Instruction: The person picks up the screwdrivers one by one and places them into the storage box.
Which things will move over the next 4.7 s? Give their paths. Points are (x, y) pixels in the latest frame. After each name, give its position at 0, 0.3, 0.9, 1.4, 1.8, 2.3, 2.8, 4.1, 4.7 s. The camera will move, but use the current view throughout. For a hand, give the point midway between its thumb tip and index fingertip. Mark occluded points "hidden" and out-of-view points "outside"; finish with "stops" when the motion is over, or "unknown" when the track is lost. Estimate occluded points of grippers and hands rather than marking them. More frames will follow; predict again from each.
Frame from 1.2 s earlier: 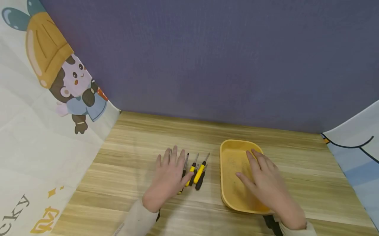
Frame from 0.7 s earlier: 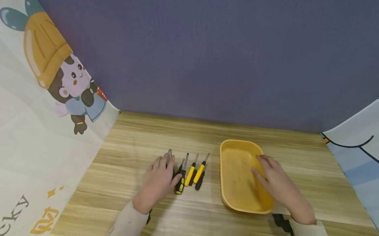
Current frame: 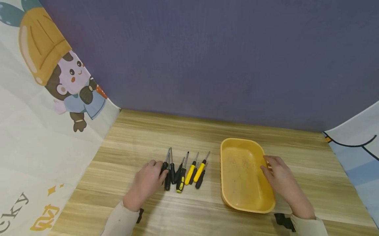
black thick-handled screwdriver: (165, 165) (165, 165) (165, 165) (164, 165) (165, 161) (189, 155) (228, 154) (250, 183) (253, 173)
left hand: (164, 170) (164, 174) (165, 176) (165, 177) (167, 173) (190, 166) (230, 165) (257, 181) (247, 170)

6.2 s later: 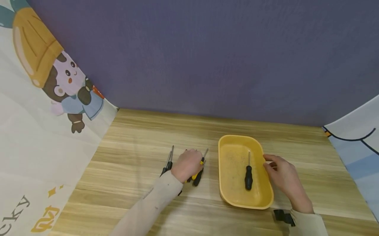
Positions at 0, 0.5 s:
right hand: (267, 160) (270, 151)

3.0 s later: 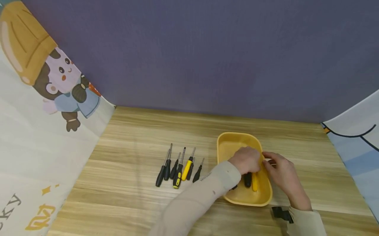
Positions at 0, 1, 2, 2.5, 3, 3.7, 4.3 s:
black-handled screwdriver: (162, 171) (162, 171) (162, 171) (163, 171) (162, 171) (164, 169) (198, 153)
left hand: (259, 169) (222, 164) (165, 168) (162, 177) (163, 178) (166, 174) (198, 159)

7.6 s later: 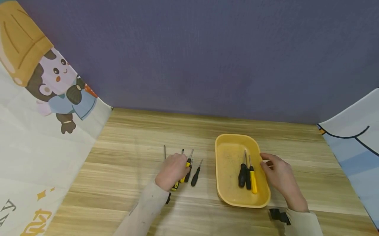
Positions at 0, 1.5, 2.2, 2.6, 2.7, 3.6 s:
yellow-handled screwdriver: (188, 165) (188, 166) (215, 157) (236, 160) (239, 164) (255, 181)
left hand: (187, 172) (189, 169) (218, 159) (239, 160) (243, 161) (260, 172)

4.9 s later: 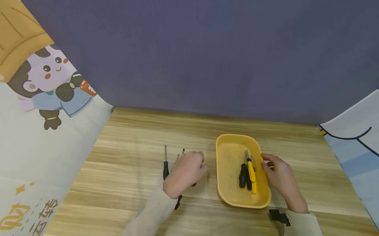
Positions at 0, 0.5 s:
left hand: (207, 168) (189, 170)

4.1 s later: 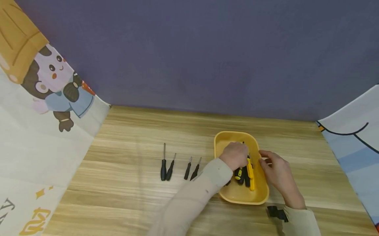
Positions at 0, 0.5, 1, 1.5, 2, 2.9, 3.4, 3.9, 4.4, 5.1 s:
black-and-yellow screwdriver: (239, 170) (235, 168) (231, 165) stops
black long-shaft screwdriver: (163, 165) (163, 165) (163, 165) (163, 165) (163, 165) (162, 165) (163, 165) (164, 164) (166, 164) (185, 158)
left hand: (246, 163) (245, 163) (241, 162) (216, 160) (185, 161) (164, 168) (164, 168) (165, 169) (168, 169) (187, 161)

